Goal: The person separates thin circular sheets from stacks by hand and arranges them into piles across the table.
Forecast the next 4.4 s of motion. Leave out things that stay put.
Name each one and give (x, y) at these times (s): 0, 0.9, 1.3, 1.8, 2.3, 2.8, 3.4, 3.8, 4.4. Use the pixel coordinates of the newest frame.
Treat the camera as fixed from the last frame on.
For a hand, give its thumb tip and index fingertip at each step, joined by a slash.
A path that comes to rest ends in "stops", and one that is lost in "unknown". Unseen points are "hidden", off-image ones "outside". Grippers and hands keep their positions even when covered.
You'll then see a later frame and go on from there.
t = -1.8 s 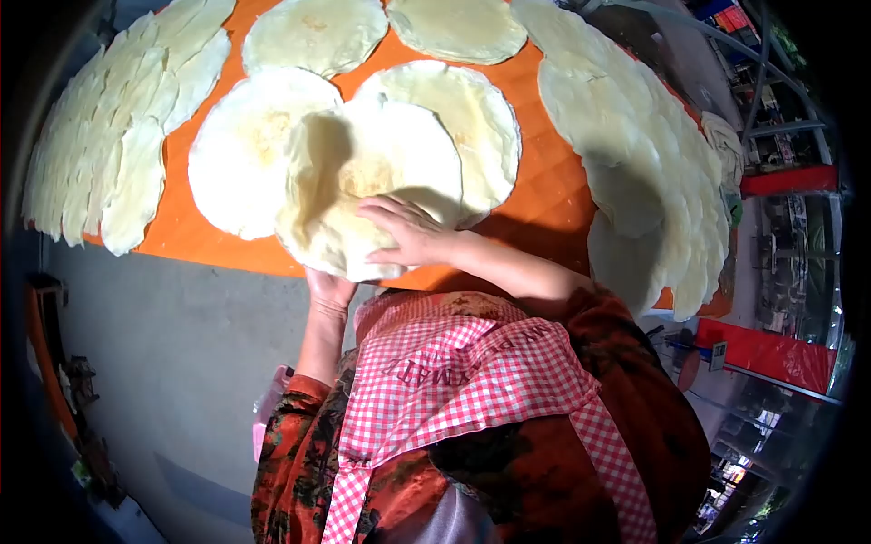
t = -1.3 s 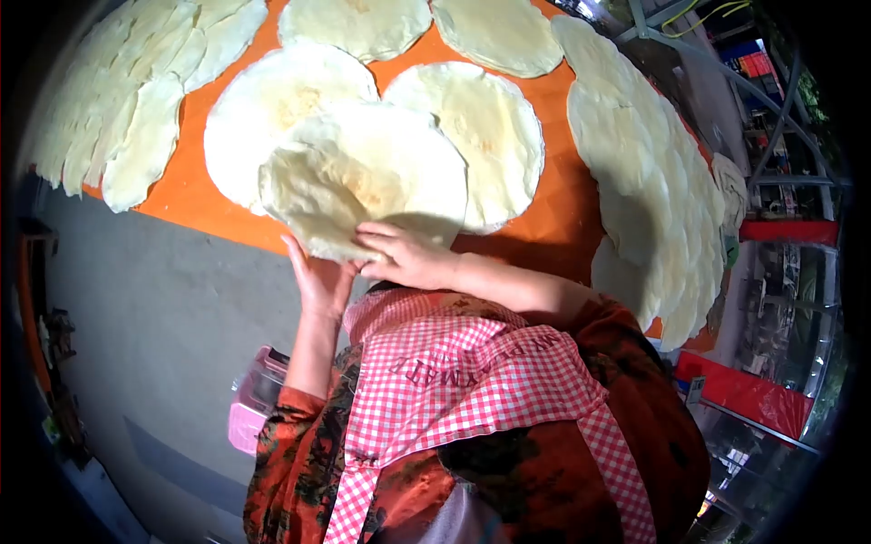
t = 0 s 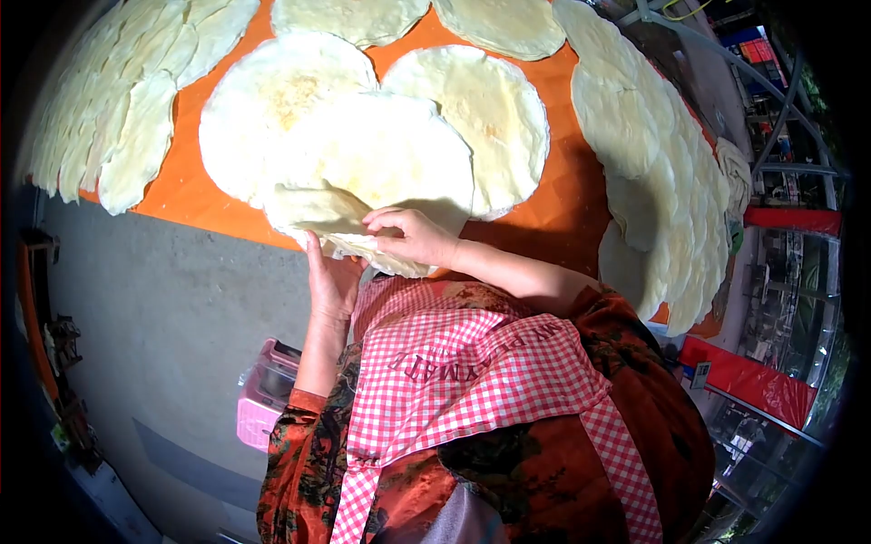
thin stack of pale round sheets: (370, 180) (324, 203) (323, 195) (361, 178) (389, 140) (372, 141) (375, 152) (380, 150) (376, 161)
pale round dough sheet: hidden (461, 120) (521, 178) (576, 256) (587, 245) stops
left hand: (306, 234)/(336, 217) (278, 251)/(287, 237) (251, 235)/(255, 234) (304, 160)/(314, 143) (307, 194)/(312, 186) (313, 211)/(323, 189) (334, 203)/(331, 189) (316, 206)/(312, 212) (323, 207)/(335, 196)
right hand: (374, 245)/(371, 236) (562, 120)/(560, 127) (608, 192)/(610, 192) (627, 299)/(637, 297) (466, 204)/(473, 188) (356, 224)/(351, 194) (353, 197)/(359, 203) (461, 85)/(454, 94) (389, 249)/(375, 207)

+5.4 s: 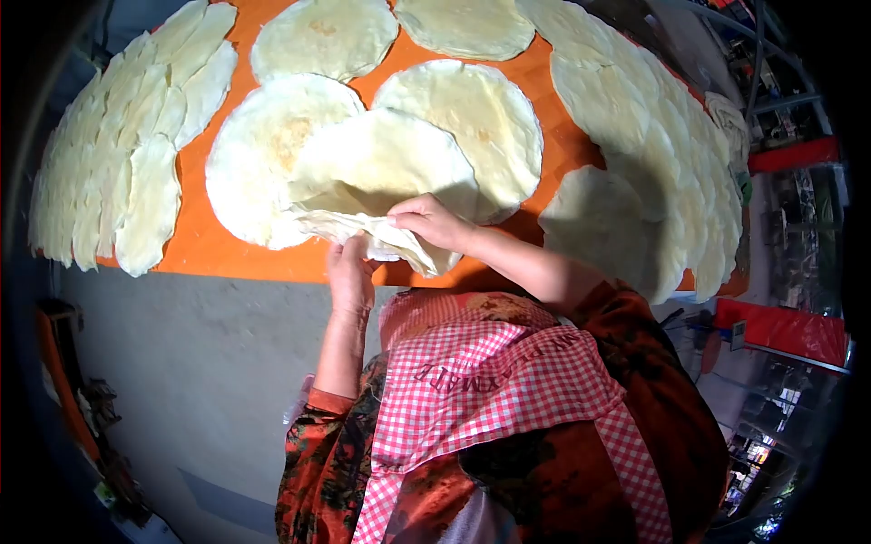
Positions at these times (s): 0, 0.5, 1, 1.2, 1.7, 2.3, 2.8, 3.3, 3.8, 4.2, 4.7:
thin stack of pale round sheets: (381, 184) (390, 180) (402, 199) (400, 204) (397, 205) (456, 42) (557, 50) stops
pale round dough sheet: hidden hidden (550, 173) (549, 179) (599, 159) stops
thick stack of pale round sheets: (465, 133) (465, 133) (465, 133) (465, 133) (465, 133) (465, 133) (465, 133) (458, 136) (406, 68) (277, 95) (284, 145)
left hand: (359, 234)/(361, 221) (364, 231)/(367, 224) (326, 226)/(329, 224) (327, 203)/(335, 203) (338, 204)/(345, 192) (351, 105)/(364, 112) (388, 190)/(387, 180) (386, 183)/(387, 178) (323, 147)/(379, 161) (199, 162)/(200, 146) (222, 196)/(214, 185)
right hand: (391, 221)/(387, 228) (387, 227)/(385, 220) (641, 157)/(641, 154) (624, 160)/(630, 155) (668, 161)/(679, 154) outside (579, 115)/(580, 125) (515, 173)/(522, 170) outside (321, 75)/(322, 58) (444, 44)/(449, 31)

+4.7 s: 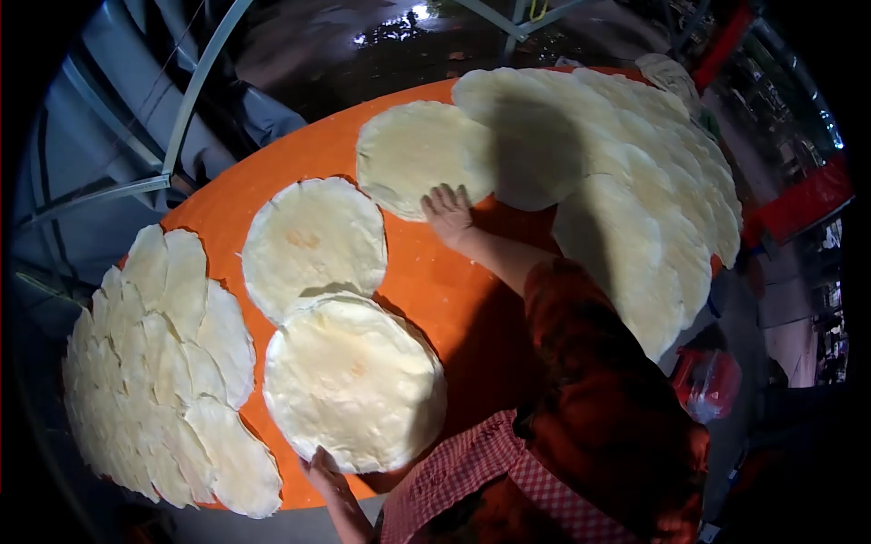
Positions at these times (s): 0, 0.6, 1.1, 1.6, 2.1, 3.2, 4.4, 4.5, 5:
small stack of pale round sheets: (423, 159) (388, 100) (362, 374) (362, 412) (384, 329) (391, 377) (379, 382) stops
pale round dough sheet: hidden hidden hidden hidden hidden hidden (486, 267) (477, 211) (528, 187)
left hand: (320, 449)/(303, 439) (269, 433)/(247, 427) (375, 482)/(366, 456) (312, 452)/(328, 427) (324, 426)/(338, 396) (329, 444)/(355, 416) (321, 450)/(330, 430) (311, 461)/(327, 433) (339, 453)/(344, 433)
right hand: (434, 213)/(430, 196) (387, 66)/(364, 60) (320, 315)/(303, 300) (342, 470)/(333, 439) (274, 356)/(261, 356) (382, 439)/(385, 433) (492, 226)/(486, 217) (458, 172)/(456, 165) (460, 177)/(459, 178)

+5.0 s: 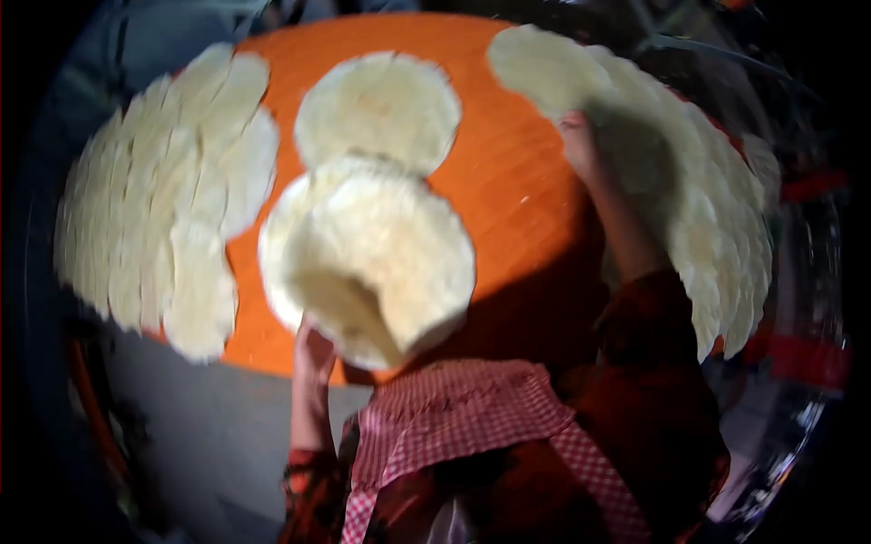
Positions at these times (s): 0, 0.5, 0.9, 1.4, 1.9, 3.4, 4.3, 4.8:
thick stack of pale round sheets: (293, 231) (293, 231) (293, 231) (293, 231) (293, 231) (293, 231) (293, 231) (309, 282)
small stack of pale round sheets: (378, 265) (347, 302) (343, 302) (372, 283) (388, 282) (586, 346) (548, 356) (548, 356)
pale round dough sheet: hidden hidden hidden (514, 201) (563, 202) (572, 177) stops
left hand: (310, 316)/(323, 300) (336, 311)/(329, 290) (324, 301)/(332, 294) (294, 306)/(296, 293) (307, 311)/(312, 301) (385, 375)/(390, 369) (280, 356)/(284, 356) (231, 322)/(253, 306)
right hand: (553, 120)/(551, 121) (321, 297)/(331, 300) (336, 287)/(342, 289) (589, 162)/(588, 168) (612, 183)/(612, 181) (647, 368)/(653, 364) (431, 283)/(457, 273) (279, 259)/(270, 228)

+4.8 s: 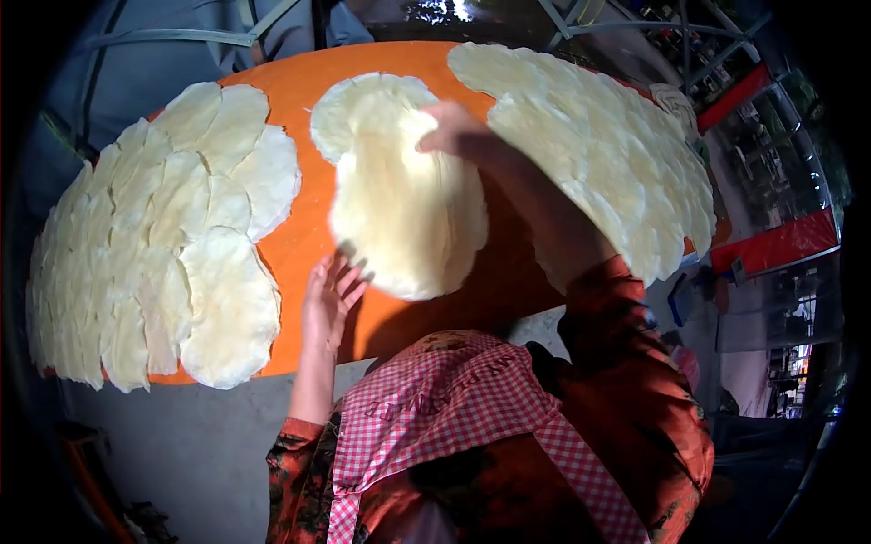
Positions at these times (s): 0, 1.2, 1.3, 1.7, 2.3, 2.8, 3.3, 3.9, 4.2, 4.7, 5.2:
thick stack of pale round sheets: (406, 204) (365, 245) (365, 244) (371, 241) (362, 254) (360, 246) (358, 245) (358, 257) (343, 273) (350, 250) (349, 253)
pale round dough sheet: hidden hidden hidden hidden hidden hidden hidden hidden (428, 86) (479, 95) (479, 95)
left hand: (320, 268)/(334, 257) (323, 291)/(331, 270) (326, 289)/(332, 271) (339, 285)/(337, 273) (301, 296)/(313, 282) (324, 290)/(326, 277) (334, 285)/(325, 273) (321, 304)/(311, 296) (313, 309)/(310, 300) (327, 288)/(319, 275) (325, 284)/(319, 273)
right hand: (424, 147)/(405, 134) (356, 285)/(362, 284) (354, 293)/(358, 286) (352, 295)/(349, 287) (578, 199)/(578, 199) (353, 295)/(350, 277) (356, 274)/(357, 281) (364, 220)/(366, 229) (493, 52)/(488, 56) (376, 252)/(367, 237) (343, 272)/(340, 270)

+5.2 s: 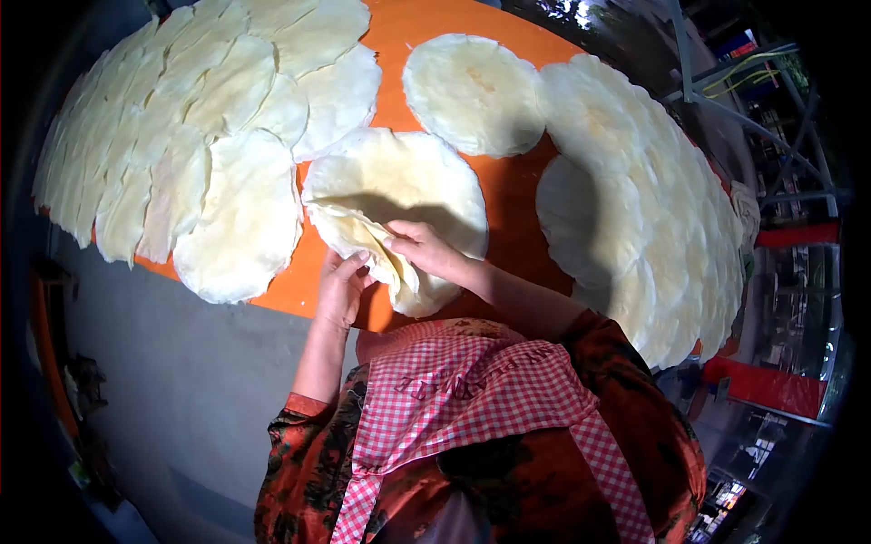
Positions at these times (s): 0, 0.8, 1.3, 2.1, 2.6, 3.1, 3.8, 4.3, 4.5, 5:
thick stack of pale round sheets: (395, 218) (387, 231) (393, 218) (400, 214) (400, 216) (343, 241) (408, 229) (534, 192) (517, 192) (517, 192)
pale round dough sheet: hidden (525, 23) (538, 61) stops
pale round dough sheet: hidden hidden hidden hidden hidden (524, 273) (528, 298) stops
left hand: (360, 250)/(357, 231) (332, 269)/(337, 255) (370, 267)/(357, 248) (369, 251)/(370, 242) (360, 260)/(366, 252) (280, 247)/(290, 241) (407, 294)/(420, 288) (345, 225)/(345, 229) (358, 233)/(356, 227) (358, 227)/(354, 221)
right hand: (385, 243)/(381, 237) (613, 29)/(607, 26) (406, 247)/(400, 219) (373, 249)/(368, 233) (374, 245)/(370, 244) (606, 307)/(602, 299) (404, 238)/(408, 225) (612, 200)/(608, 201) (521, 165)/(523, 163) (423, 109)/(430, 92)

